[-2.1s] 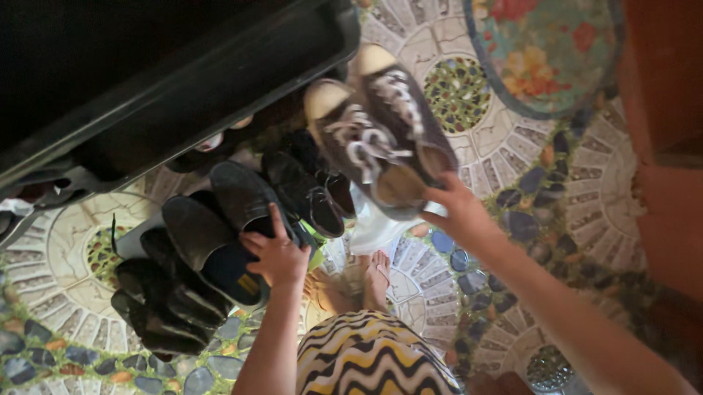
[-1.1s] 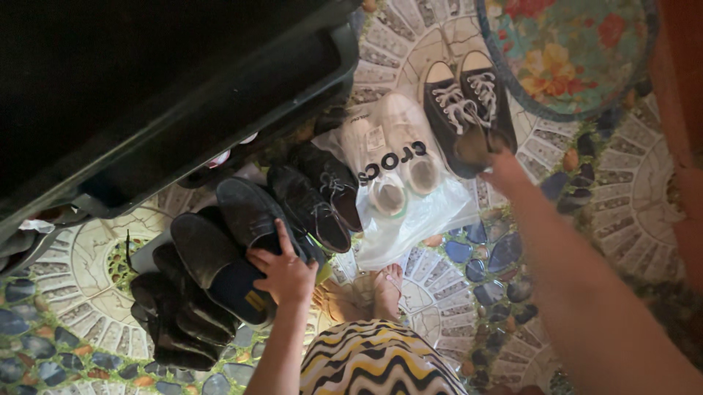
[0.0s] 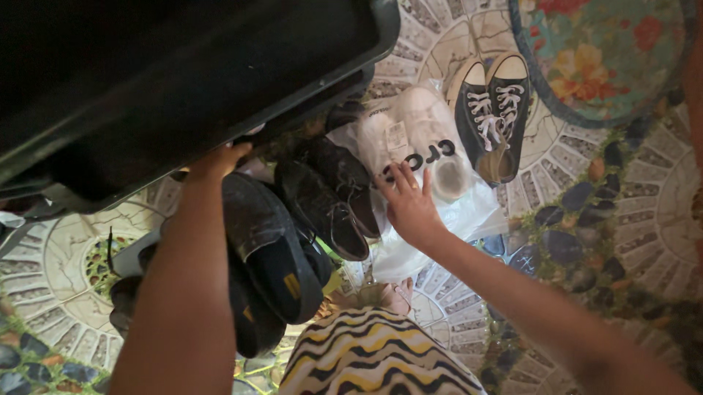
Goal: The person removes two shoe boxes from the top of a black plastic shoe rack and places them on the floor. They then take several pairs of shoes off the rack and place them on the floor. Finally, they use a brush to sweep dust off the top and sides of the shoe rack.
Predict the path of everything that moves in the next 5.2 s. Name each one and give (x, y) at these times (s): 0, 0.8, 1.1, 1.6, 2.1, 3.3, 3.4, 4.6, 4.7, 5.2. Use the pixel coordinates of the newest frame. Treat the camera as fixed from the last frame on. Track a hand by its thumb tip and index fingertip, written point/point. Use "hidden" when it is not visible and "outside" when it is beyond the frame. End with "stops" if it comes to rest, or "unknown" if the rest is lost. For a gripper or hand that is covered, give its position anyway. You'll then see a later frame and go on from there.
pair of grey sneakers with pink laces: (244, 134) (263, 134) (320, 147) (398, 191) (399, 205) (370, 260) stops
left hand: (250, 145)/(228, 118) (270, 152)/(253, 133) (341, 205)/(330, 188) (438, 260)/(421, 238) (428, 288)/(420, 245) unknown
right hand: (393, 208)/(380, 177) (391, 224)/(382, 189) (418, 261)/(409, 221) (466, 251)/(453, 208) (468, 265)/(459, 223) unknown

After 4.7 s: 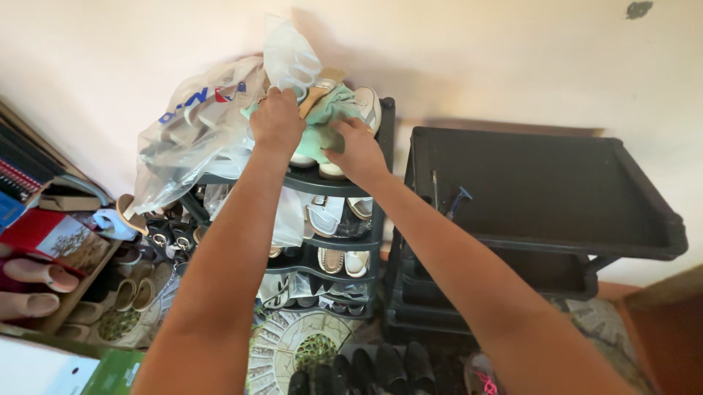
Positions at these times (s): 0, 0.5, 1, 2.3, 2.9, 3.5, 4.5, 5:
paintbrush with wooden handle: (319, 91) (321, 65) (411, 109) (421, 147) (453, 180) (447, 223) (464, 206) (431, 116)
blue razor bunched with a thin stick: (457, 201) (449, 201) (441, 202) (460, 197) (540, 193) (613, 217) (609, 228) (612, 233)
left hand: (297, 121)/(290, 106) (294, 91)/(292, 89) (379, 126)/(383, 120) (391, 155)/(392, 145) (425, 178)/(434, 167) (429, 195)/(441, 200) (449, 173)/(457, 173) (423, 97)/(421, 91)
right hand: (327, 155)/(330, 125) (420, 172)/(433, 171) (429, 214)/(449, 214) (447, 216)/(454, 216) (523, 207)/(521, 210) (599, 230)/(601, 232) (596, 244)/(600, 241) (599, 251)/(602, 245)

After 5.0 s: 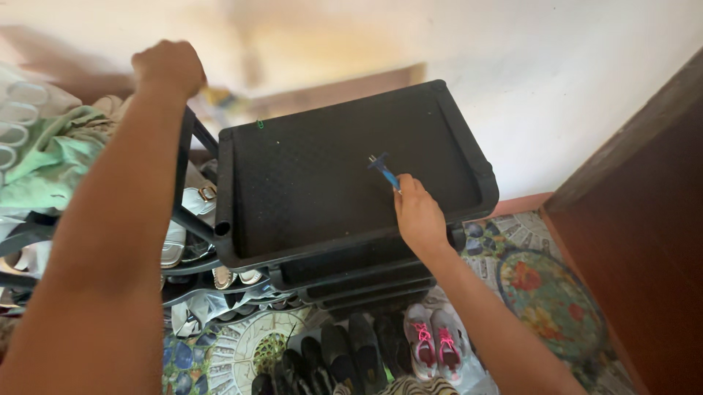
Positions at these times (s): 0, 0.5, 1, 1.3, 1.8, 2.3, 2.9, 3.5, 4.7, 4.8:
paintbrush with wooden handle: (218, 100) (254, 132) (229, 129) (219, 201) (333, 188) (466, 173) (462, 152) (424, 62) (267, 231) (228, 206)
blue razor bunched with a thin stick: (388, 174) (387, 175) (388, 170) (393, 166) (441, 145) (535, 140) (560, 171) (543, 171) (350, 177) (346, 182)
left hand: (191, 83)/(188, 76) (220, 130)/(231, 116) (203, 118)/(203, 120) (181, 196)/(195, 189) (263, 222)/(254, 216) (461, 152)/(451, 157) (438, 131)/(444, 127) (410, 59)/(409, 55) (234, 233)/(237, 220) (210, 210)/(206, 199)
right hand: (396, 192)/(400, 184) (396, 191)/(401, 183) (397, 186)/(401, 178) (401, 182)/(406, 177) (433, 159)/(432, 159) (536, 151)/(520, 152) (563, 184)/(546, 176) (546, 180)/(528, 173) (358, 190)/(343, 181) (353, 195)/(339, 187)

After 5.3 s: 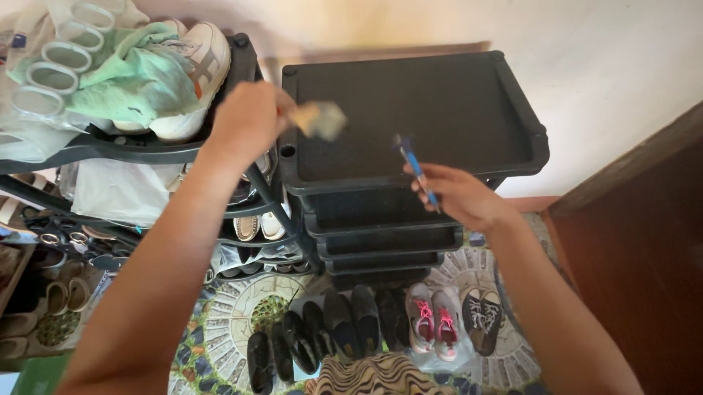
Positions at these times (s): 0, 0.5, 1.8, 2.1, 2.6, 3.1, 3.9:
paintbrush with wooden handle: (311, 117) (305, 136) (298, 149) (306, 139) (326, 41) (385, 67) (521, 103)
blue razor bunched with a thin stick: (416, 170) (392, 283) hidden hidden hidden hidden hidden
left hand: (288, 120)/(290, 112) (282, 139)/(286, 131) (270, 137)/(279, 130) (294, 107)/(297, 95) (306, 72)/(306, 60) (394, 87)/(393, 90) (495, 118)/(498, 112)
right hand: (425, 183)/(407, 172) (395, 291)/(392, 288) (301, 250)/(288, 241) (496, 119)/(500, 104) (524, 113)/(533, 92) (523, 118)/(530, 95) (560, 109)/(565, 96)

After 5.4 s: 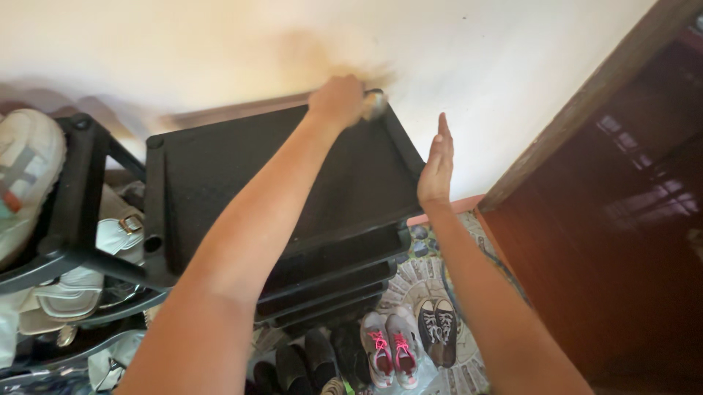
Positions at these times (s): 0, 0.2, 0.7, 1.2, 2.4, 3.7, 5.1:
paintbrush with wooden handle: (370, 104) (381, 124) (383, 146) (384, 174) (376, 156) (352, 192) (261, 204)
left hand: (364, 100)/(358, 99) (377, 118)/(369, 120) (364, 138)/(365, 140) (364, 159)/(375, 154) (342, 139)/(347, 137) (315, 175)/(320, 166) (231, 179)/(245, 171)
right hand: (439, 135)/(444, 113) (439, 137)/(442, 116) (454, 136)/(455, 115) (445, 137)/(446, 117) (427, 138)/(412, 127) (408, 154)/(403, 136) (403, 159)/(401, 140)

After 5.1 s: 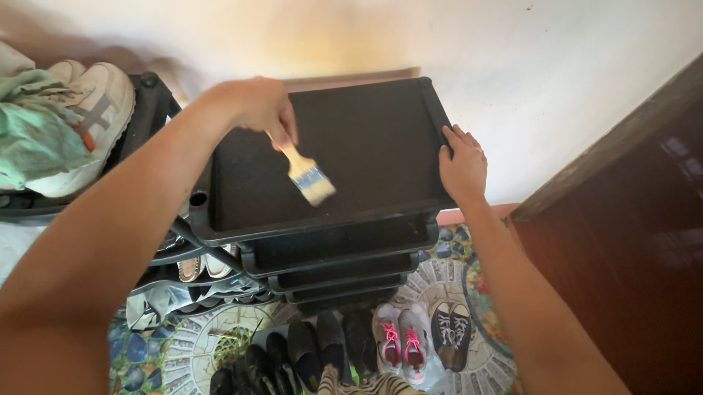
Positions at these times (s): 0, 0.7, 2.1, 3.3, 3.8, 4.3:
paintbrush with wooden handle: (306, 174) (303, 88) (269, 145) (211, 122) (196, 116) (173, 271)
left hand: (283, 147)/(296, 142) (283, 70)/(284, 62) (246, 119)/(256, 113) (191, 87)/(184, 66) (180, 96)/(179, 92) (138, 277)/(149, 268)

